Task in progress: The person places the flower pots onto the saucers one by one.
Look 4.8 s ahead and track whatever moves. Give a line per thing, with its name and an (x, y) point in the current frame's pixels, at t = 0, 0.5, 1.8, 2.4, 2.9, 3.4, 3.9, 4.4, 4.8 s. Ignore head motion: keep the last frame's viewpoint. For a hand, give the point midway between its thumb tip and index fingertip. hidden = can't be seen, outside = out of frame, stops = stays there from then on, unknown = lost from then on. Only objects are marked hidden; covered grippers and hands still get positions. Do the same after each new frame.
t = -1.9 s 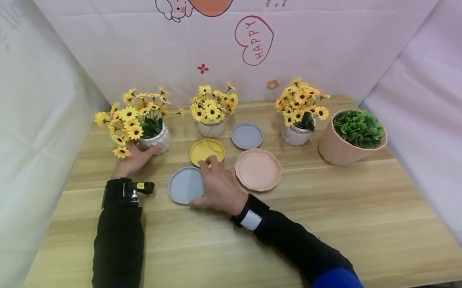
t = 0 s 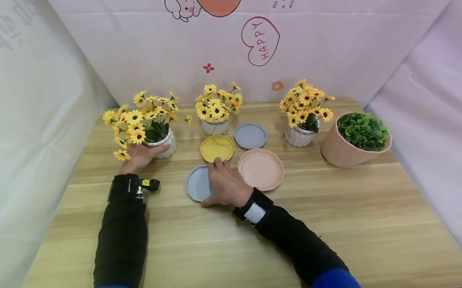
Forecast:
white ribbed pot with spreading yellow daisies: (159, 139) (160, 144) (175, 163) (181, 164) (186, 163) (203, 164) (214, 167) stops
light blue saucer: (202, 184) (205, 185) (211, 185) (216, 181) (217, 176) (218, 179) (219, 186) stops
yellow saucer: (217, 149) (217, 149) (218, 149) (222, 146) (223, 143) stops
large pink saucer: (261, 170) (261, 170) (261, 170) (268, 166) stops
right hand: (210, 187) (213, 188) (218, 186) (226, 184) (228, 185) (223, 174) (221, 165) (223, 174) (223, 175)

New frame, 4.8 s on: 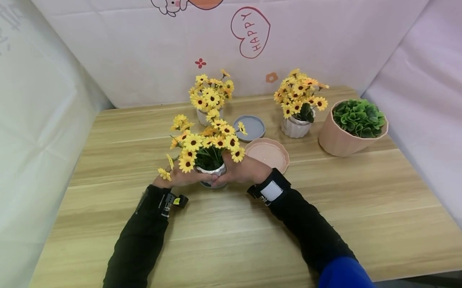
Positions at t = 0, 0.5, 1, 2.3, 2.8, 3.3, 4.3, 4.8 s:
white ribbed pot with spreading yellow daisies: (210, 164) (209, 164) (207, 164) (181, 159) (174, 154) (168, 149) (158, 138) (153, 133)
light blue saucer: (213, 183) (212, 184) (210, 185) (185, 179) (180, 175) (175, 170) (165, 157) (160, 154)
left hand: (220, 163) (217, 161) (215, 163) (190, 165) (175, 164) (170, 163) (162, 136) (156, 133)
right hand: (219, 171) (218, 170) (217, 171) (197, 166) (188, 161) (180, 155) (167, 138) (162, 133)

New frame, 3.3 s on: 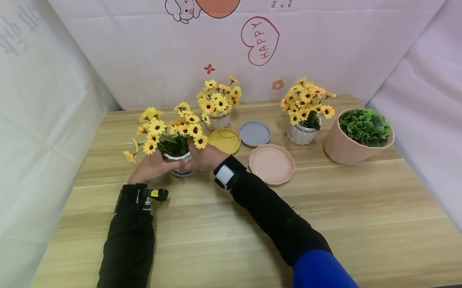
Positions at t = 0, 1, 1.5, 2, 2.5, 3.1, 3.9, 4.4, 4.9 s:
white ribbed pot with spreading yellow daisies: (176, 151) (166, 140) (161, 135) (160, 135) (163, 136) stops
light blue saucer: (183, 172) (174, 159) (169, 156) (168, 155) (168, 155) stops
left hand: (178, 165) (170, 138) (165, 135) (163, 135) (164, 141) (175, 158) (205, 144) (215, 116) (226, 110)
right hand: (188, 158) (175, 140) (170, 135) (170, 136) (179, 154) (230, 153) (231, 147) (230, 146) (234, 154)

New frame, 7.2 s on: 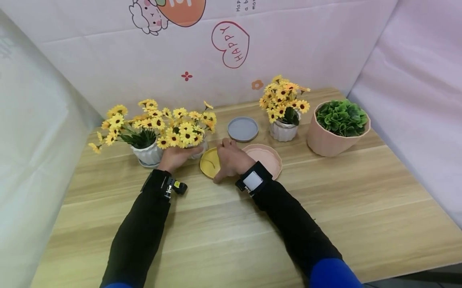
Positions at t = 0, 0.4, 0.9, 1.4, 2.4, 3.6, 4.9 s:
yellow saucer: (212, 162) (213, 169) (215, 178) (214, 186) (212, 187) (206, 184) (210, 186)
small white pot with compact yellow daisies: (191, 142) (190, 150) (188, 159) (185, 168) (178, 181) (172, 181) (195, 173)
left hand: (198, 142) (200, 145) (198, 154) (195, 162) (188, 179) (179, 178) (197, 168)
right hand: (220, 165) (222, 171) (222, 178) (221, 185) (219, 188) (213, 185) (209, 178)

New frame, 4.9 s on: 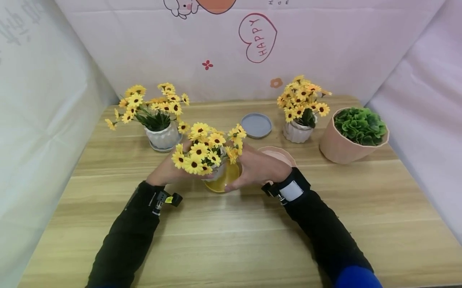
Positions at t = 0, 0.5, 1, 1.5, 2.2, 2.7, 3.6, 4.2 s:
yellow saucer: (223, 178) (223, 183) (220, 186) (221, 189) (222, 189) (217, 184) (214, 168) (212, 159)
small white pot with compact yellow daisies: (211, 163) (220, 167) (219, 169) (220, 169) (219, 169) (215, 163) (210, 148) (208, 139)
left hand: (213, 158) (225, 163) (227, 165) (230, 168) (229, 169) (227, 167) (221, 155) (219, 143)
right hand: (223, 170) (237, 166) (236, 171) (220, 174) (219, 174) (217, 169) (216, 160) (214, 147)

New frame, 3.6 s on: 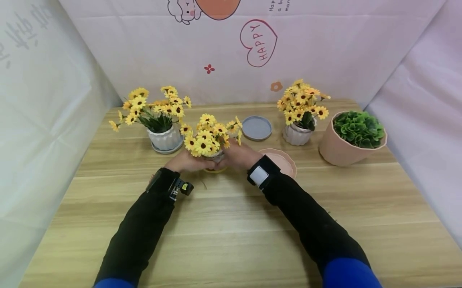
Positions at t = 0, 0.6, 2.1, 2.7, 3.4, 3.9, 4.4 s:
yellow saucer: (215, 169) (213, 160) (210, 138) stops
small white pot with compact yellow daisies: (212, 150) (209, 141) (208, 120) stops
left hand: (222, 156) (220, 145) (216, 123) (216, 121) (207, 125) (219, 152) (261, 169)
right hand: (217, 161) (215, 149) (214, 123) (215, 124) (225, 125) (262, 133) (339, 139)

